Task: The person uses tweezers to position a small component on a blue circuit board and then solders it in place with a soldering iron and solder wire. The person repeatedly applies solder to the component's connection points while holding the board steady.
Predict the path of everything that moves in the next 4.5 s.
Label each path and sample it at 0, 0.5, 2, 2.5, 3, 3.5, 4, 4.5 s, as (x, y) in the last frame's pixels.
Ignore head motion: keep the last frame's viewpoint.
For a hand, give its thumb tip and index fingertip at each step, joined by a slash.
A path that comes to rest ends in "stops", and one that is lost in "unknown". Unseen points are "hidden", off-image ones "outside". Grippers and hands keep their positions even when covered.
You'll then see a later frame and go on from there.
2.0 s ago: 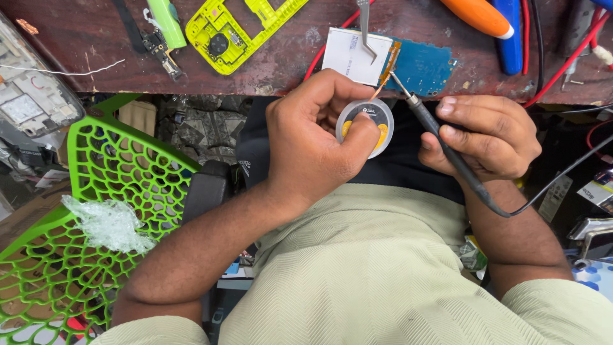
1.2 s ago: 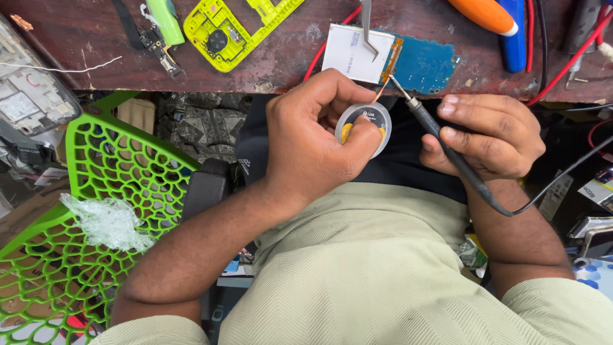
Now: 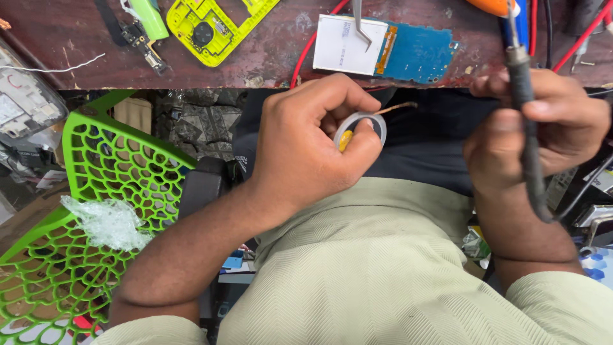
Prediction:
round clear spool of copper solder wick: (360, 134) (374, 104) (374, 99) (369, 104) (367, 108) (366, 112) (363, 114) (363, 118)
black-handled soldering iron: (525, 110) (483, 134) (445, 120) (442, 122) (440, 126) (441, 129) (439, 131) (440, 134)
left hand: (368, 120)/(366, 109) (373, 94)/(368, 63) (367, 84)/(367, 58) (364, 87)/(365, 66) (362, 89)/(363, 69) (361, 92)/(364, 76) (357, 93)/(363, 78) (356, 96)/(362, 81)
right hand: (507, 115)/(550, 103) (449, 107)/(483, 97) (420, 105)/(441, 96) (414, 109)/(438, 101) (413, 105)/(438, 104) (412, 110)/(437, 107) (414, 114)/(434, 110) (414, 117)/(433, 113)

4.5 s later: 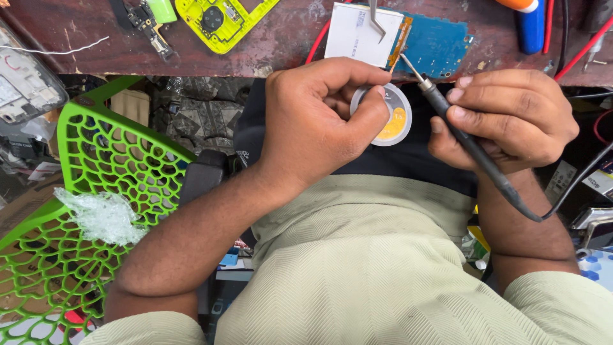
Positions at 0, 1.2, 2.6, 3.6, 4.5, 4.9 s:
round clear spool of copper solder wick: (381, 114) (379, 119) (378, 116) (380, 114) (401, 195) (366, 136)
black-handled soldering iron: (459, 132) (455, 137) (458, 135) (573, 114) (566, 160) (548, 147)
left hand: (375, 91)/(382, 76) (377, 95)/(379, 84) (376, 91)/(343, 102) (374, 92)/(343, 103) (396, 212)/(404, 223) (383, 114)/(370, 106)
right hand: (432, 114)/(453, 110) (424, 116)/(448, 119) (433, 113)/(453, 114) (566, 77)/(584, 54) (529, 140)/(572, 123) (516, 129)/(548, 113)

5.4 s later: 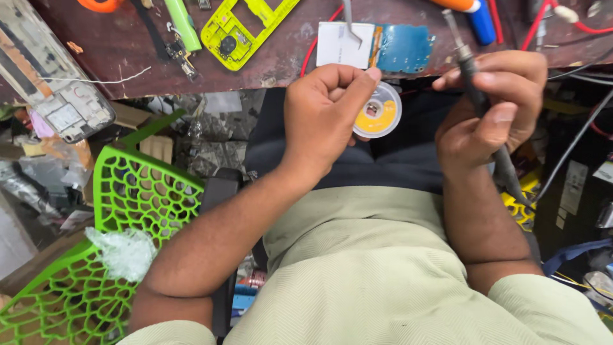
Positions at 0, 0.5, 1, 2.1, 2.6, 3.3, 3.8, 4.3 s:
round clear spool of copper solder wick: (376, 109) (388, 98) (388, 91) (380, 81) (382, 77) (379, 75) stops
black-handled soldering iron: (482, 105) (474, 82) (484, 105) (472, 106) (466, 106) (454, 101) (438, 96) (437, 96)
left hand: (374, 73)/(373, 87) (384, 64)/(383, 77) (380, 79)/(387, 74) (371, 65)/(357, 66) (372, 62)/(355, 65) (368, 60)/(351, 61) (364, 62)/(347, 65) (370, 64)/(352, 63)
right hand: (506, 116)/(486, 77) (446, 66)/(468, 49) (452, 94)/(484, 75) (442, 101)/(463, 77) (438, 98)/(455, 77) (427, 90)/(444, 69) (417, 87)/(432, 70) (415, 87)/(431, 70)

